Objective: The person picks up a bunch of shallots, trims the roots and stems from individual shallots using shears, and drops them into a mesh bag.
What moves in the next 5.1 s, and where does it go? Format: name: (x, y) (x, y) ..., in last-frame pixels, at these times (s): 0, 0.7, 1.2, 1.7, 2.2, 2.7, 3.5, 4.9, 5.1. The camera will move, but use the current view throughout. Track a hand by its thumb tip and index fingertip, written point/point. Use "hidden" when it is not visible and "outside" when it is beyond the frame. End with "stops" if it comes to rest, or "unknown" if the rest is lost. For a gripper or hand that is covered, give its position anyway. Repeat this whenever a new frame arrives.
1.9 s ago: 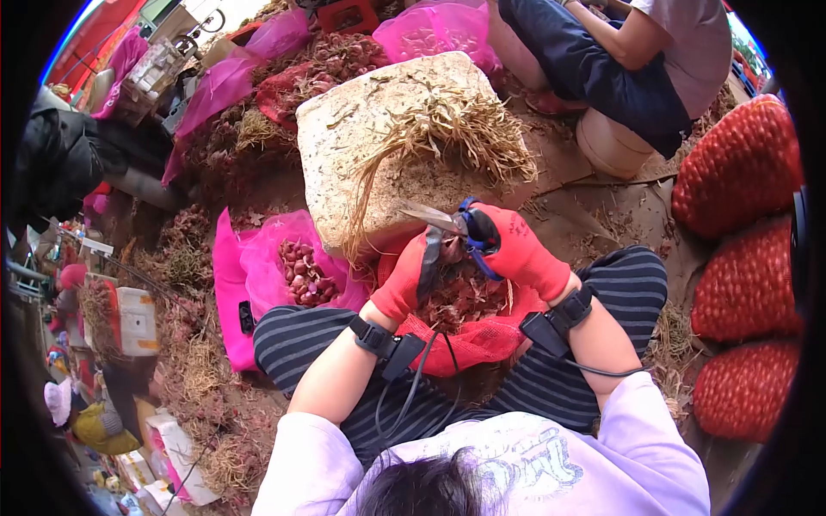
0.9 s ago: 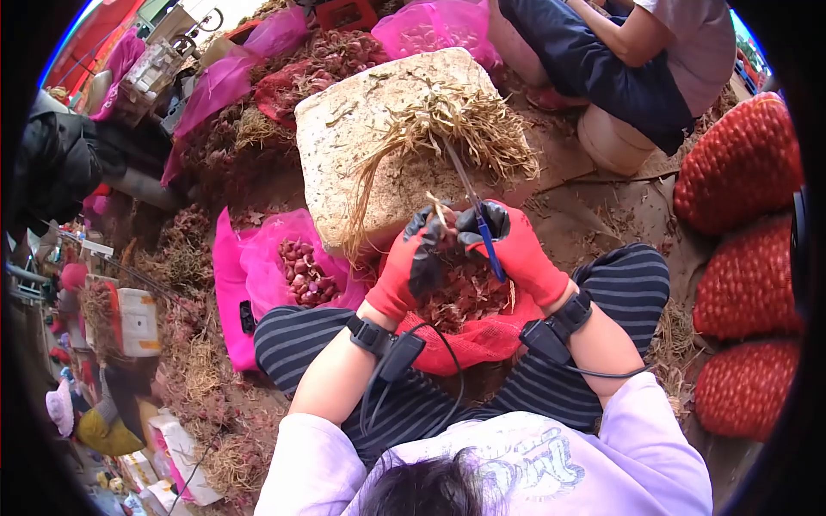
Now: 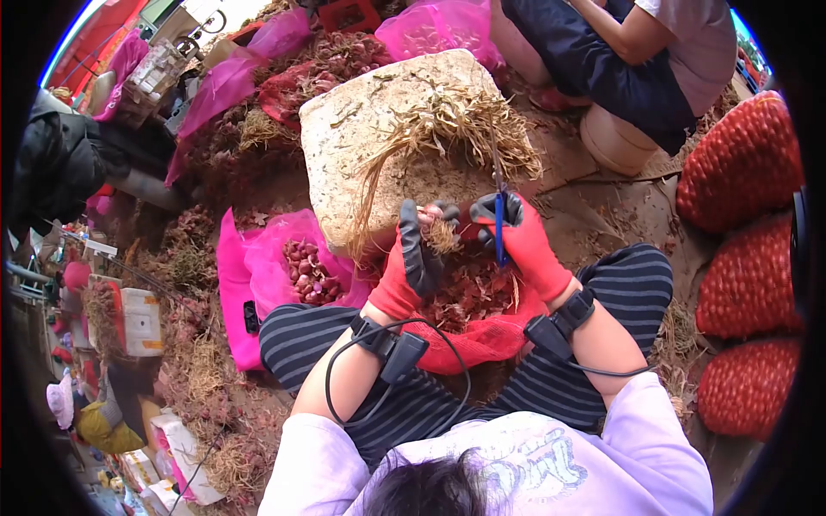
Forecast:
blue-handled shears: (499, 196) (483, 203) (489, 247) (488, 259) (488, 262) (490, 275) (501, 301) (509, 302) (510, 304)
shallot cluster: (438, 226) (447, 244) (403, 218) (416, 226) (427, 229) (430, 232) (436, 266) (446, 270) (451, 275)
left hand: (413, 209)/(441, 210) (434, 221)/(455, 240) (382, 209)/(395, 218) (395, 216)/(403, 230) (407, 217)/(416, 226) (406, 222)/(422, 221) (429, 271)/(425, 251) (422, 264)/(437, 273) (426, 268)/(438, 284)
right hand: (474, 226)/(474, 208) (473, 230)/(470, 232) (487, 274)/(500, 247) (482, 285)/(500, 270) (483, 290)/(504, 267) (487, 299)/(486, 298) (497, 322)/(515, 311) (502, 325)/(520, 313) (505, 326)/(523, 314)

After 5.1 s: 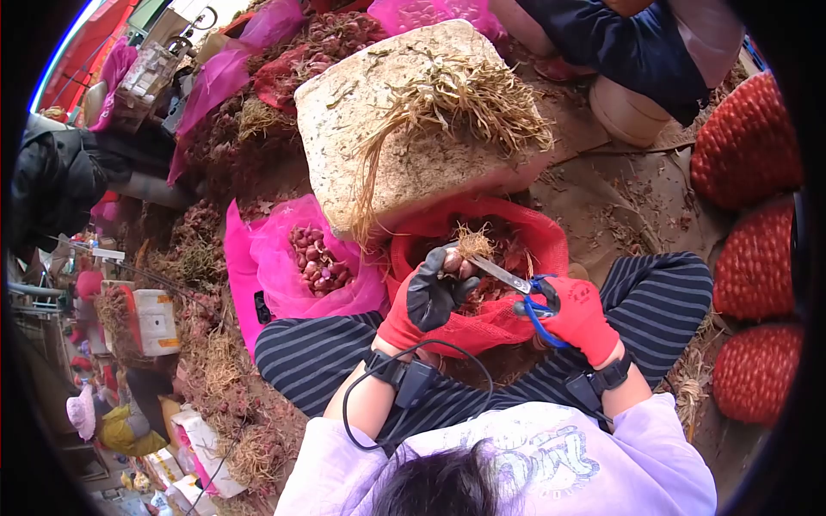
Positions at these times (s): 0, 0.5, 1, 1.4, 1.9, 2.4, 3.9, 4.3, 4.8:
blue-handled shears: (524, 286) (524, 289) (524, 290) (524, 287) (523, 280) (511, 238) (519, 235) (507, 248) (527, 228)
shallot cluster: (460, 258) (458, 253) (456, 261) (455, 254) (458, 255) (475, 263) (482, 270) (478, 271) (476, 257)
left hand: (432, 251)/(446, 268) (455, 259)/(458, 239) (468, 273)/(457, 238) (471, 273)/(439, 220) (469, 274)/(451, 224) (478, 275)/(478, 246) (472, 266)/(493, 260) (472, 258)/(483, 251) (472, 258)/(482, 241)
right hand: (520, 311)/(538, 297) (519, 316)/(532, 309) (517, 314)/(537, 303) (516, 312)/(536, 300) (517, 298)/(518, 294) (487, 272)/(493, 246) (507, 261)/(508, 242) (496, 273)/(496, 250) (507, 258)/(510, 240)

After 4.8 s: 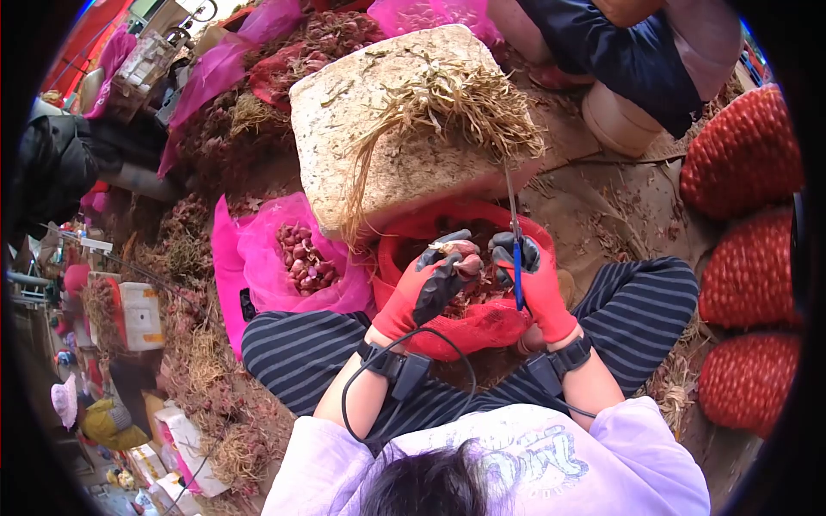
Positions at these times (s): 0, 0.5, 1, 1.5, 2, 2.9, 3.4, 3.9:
blue-handled shears: (516, 232) (521, 235) (511, 240) (545, 223) (525, 228) (518, 235) (502, 269) (507, 262)
shallot cluster: (465, 259) (473, 260) (476, 270) (484, 271) (478, 260) (481, 277) (483, 287) (469, 278)
left hand: (460, 260)/(470, 244) (482, 271)/(481, 251) (485, 287)/(475, 251) (478, 264)/(498, 265) (483, 273)/(477, 247) (473, 283)/(483, 271) (475, 287)/(485, 286) (465, 278)/(480, 269)
right hand: (495, 261)/(499, 244) (497, 263)/(493, 247) (489, 272)/(493, 249) (515, 255)/(511, 243) (498, 261)/(502, 240) (495, 271)/(494, 246) (490, 291)/(492, 269) (490, 285)/(495, 260)

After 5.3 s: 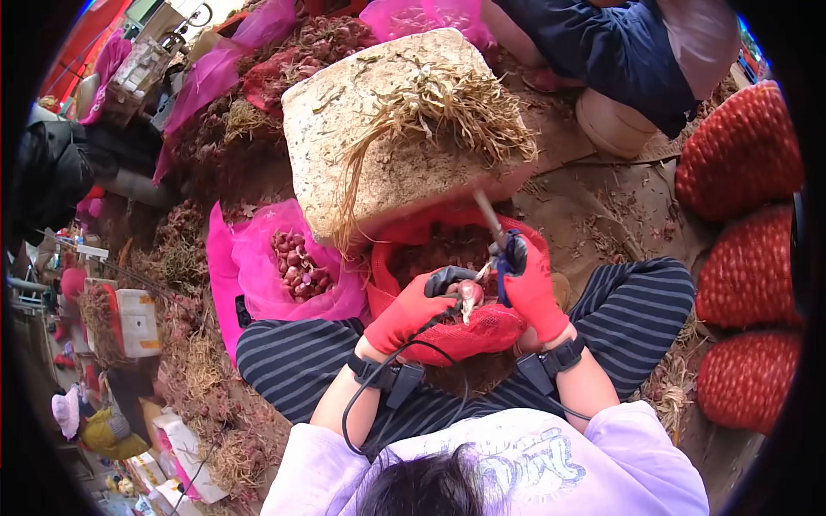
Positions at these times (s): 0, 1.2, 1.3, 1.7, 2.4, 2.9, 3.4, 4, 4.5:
blue-handled shears: (499, 240) (497, 243) (495, 242) (514, 234) (488, 257) (510, 238) (497, 251) (510, 240) (505, 242)
shallot cluster: (467, 293) (459, 270) (460, 271) (464, 275) (469, 286) (468, 279) (454, 269) (468, 272) (470, 274)
left hand: (462, 300)/(474, 275) (446, 282)/(454, 247) (450, 283)/(459, 251) (457, 295)/(461, 254) (451, 297)/(464, 267) (452, 286)/(468, 259) (442, 280)/(445, 246) (466, 278)/(475, 260) (477, 289)/(472, 261)
right hand: (492, 266)/(496, 248) (474, 281)/(481, 256) (475, 282)/(481, 256) (488, 267)/(492, 247) (484, 278)/(489, 257) (481, 273)/(487, 253) (486, 273)/(488, 259) (482, 274)/(483, 250) (485, 273)/(490, 252)

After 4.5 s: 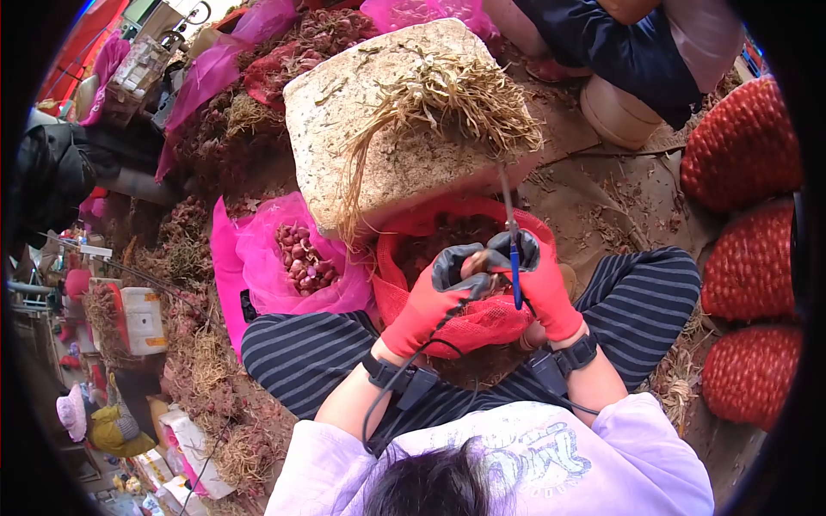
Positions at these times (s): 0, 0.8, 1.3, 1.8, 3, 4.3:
blue-handled shears: (512, 232) (521, 225) (496, 242) (522, 218) (528, 223) (486, 246)
left hand: (484, 280)/(479, 251) (483, 290)/(472, 259) (480, 291)/(470, 257) (479, 284)/(469, 241) (474, 281)/(464, 241) (468, 267)/(461, 247)
right hand: (492, 264)/(497, 243) (502, 250)/(507, 234) (479, 269)/(485, 251) (501, 245)/(505, 230) (503, 246)/(508, 228) (484, 267)/(489, 245)

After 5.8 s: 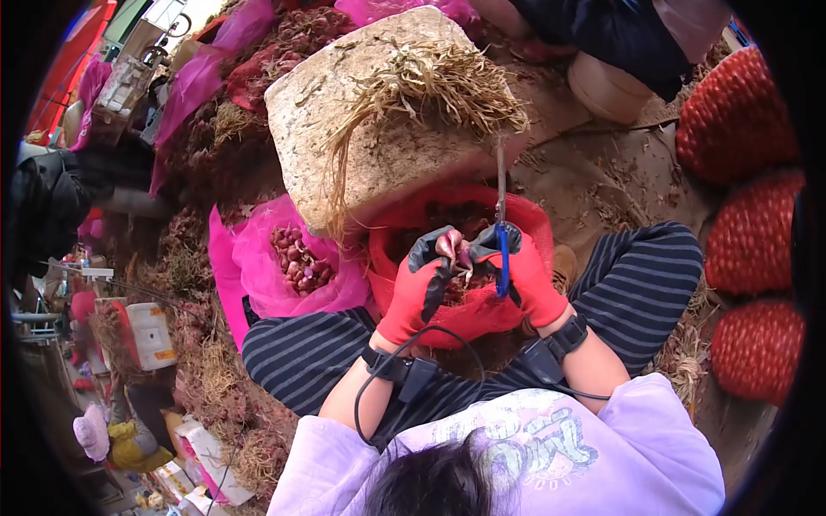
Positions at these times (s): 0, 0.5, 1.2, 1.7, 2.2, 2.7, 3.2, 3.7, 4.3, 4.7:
blue-handled shears: (501, 219) (502, 213) (477, 239) (483, 224) (507, 213) (474, 229) (517, 208) (490, 219) (494, 259) (489, 269)
shallot cluster: (454, 249) (453, 251) (452, 259) (455, 245) (447, 233) (451, 265) (434, 257) (469, 268) (408, 264) (420, 272)
left hand: (450, 246)/(450, 251) (459, 267)/(461, 237) (439, 257)/(459, 243) (452, 255)/(460, 236) (447, 247)/(453, 230) (466, 267)/(475, 261) (450, 261)/(454, 235) (479, 280)/(474, 258) (430, 276)/(422, 250) (435, 285)/(430, 260)
right hand: (475, 254)/(483, 241) (488, 237)/(494, 218) (481, 255)/(487, 238) (473, 254)/(479, 234) (478, 246)/(481, 224) (470, 252)/(474, 236) (500, 223)/(487, 229) (478, 253)/(478, 240) (502, 302)/(509, 245) (495, 304)/(506, 255)

